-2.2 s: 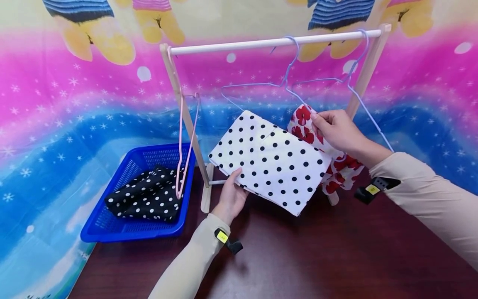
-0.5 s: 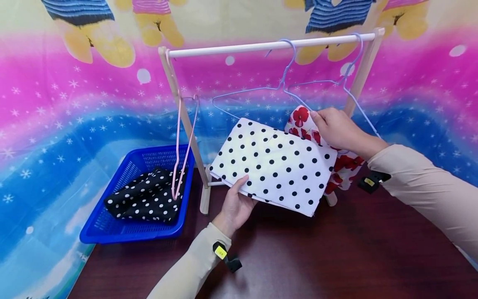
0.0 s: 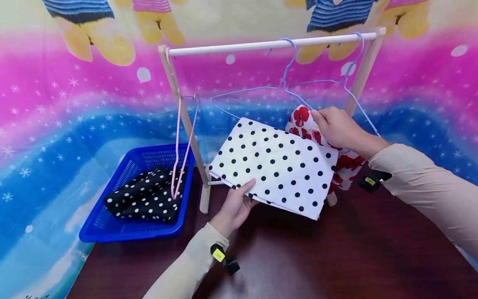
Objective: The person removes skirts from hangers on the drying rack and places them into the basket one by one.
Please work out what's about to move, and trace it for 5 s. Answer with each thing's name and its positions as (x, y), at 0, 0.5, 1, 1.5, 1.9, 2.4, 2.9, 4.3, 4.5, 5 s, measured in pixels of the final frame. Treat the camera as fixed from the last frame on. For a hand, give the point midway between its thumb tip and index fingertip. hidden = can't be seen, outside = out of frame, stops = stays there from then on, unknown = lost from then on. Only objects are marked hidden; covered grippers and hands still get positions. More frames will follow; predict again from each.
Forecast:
white skirt with black polka dots: (274, 167) (276, 169) (275, 171) (273, 173) (271, 174) (269, 174) (265, 176) (263, 180) (263, 180) (260, 183)
left hand: (258, 177) (261, 180) (262, 183) (260, 187) (256, 188) (252, 190) (248, 193) (249, 201) (247, 203) (240, 204)

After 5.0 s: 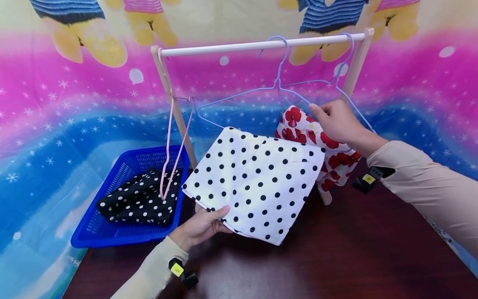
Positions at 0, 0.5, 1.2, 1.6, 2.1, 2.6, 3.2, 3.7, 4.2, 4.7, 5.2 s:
white skirt with black polka dots: (255, 184) (253, 184) (254, 186) (253, 188) (248, 187) (246, 185) (249, 188) (245, 188) stops
left hand: (235, 206) (232, 206) (234, 207) (231, 209) (223, 211) (222, 210) (226, 216) (217, 216) (212, 216) (214, 218) (216, 221)
right hand: (320, 117) (319, 118) (317, 117) (316, 118) (322, 116) (317, 116) (313, 119) (317, 117) (322, 114) (318, 116) (309, 118)

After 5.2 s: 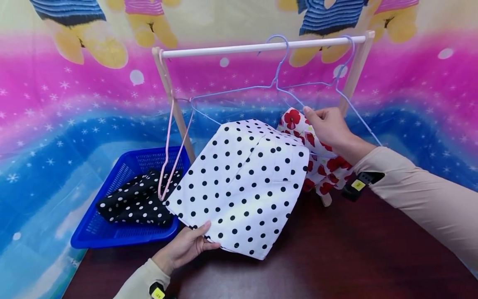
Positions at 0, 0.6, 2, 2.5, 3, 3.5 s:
white skirt with black polka dots: (242, 187) (239, 186) (244, 184) (245, 220) (242, 218) (231, 214)
light blue wire hanger: (270, 110) (272, 109) (274, 109) (286, 102) stops
left hand: (216, 221) (207, 218) (215, 228) (216, 228) (213, 220) (202, 209)
right hand: (309, 119) (311, 116) (318, 116) (321, 114) (319, 115) (317, 118)

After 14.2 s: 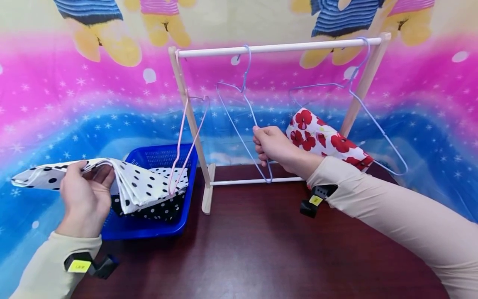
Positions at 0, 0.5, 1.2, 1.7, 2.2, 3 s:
white skirt with black polka dots: (119, 183) (130, 170) (139, 161) (145, 163) (150, 166) (157, 169)
left hand: (88, 159) (114, 143) (133, 138) (141, 142) (147, 146) (160, 151)
right hand: (259, 136) (260, 136) (258, 136) (256, 137) (250, 137) (248, 138)

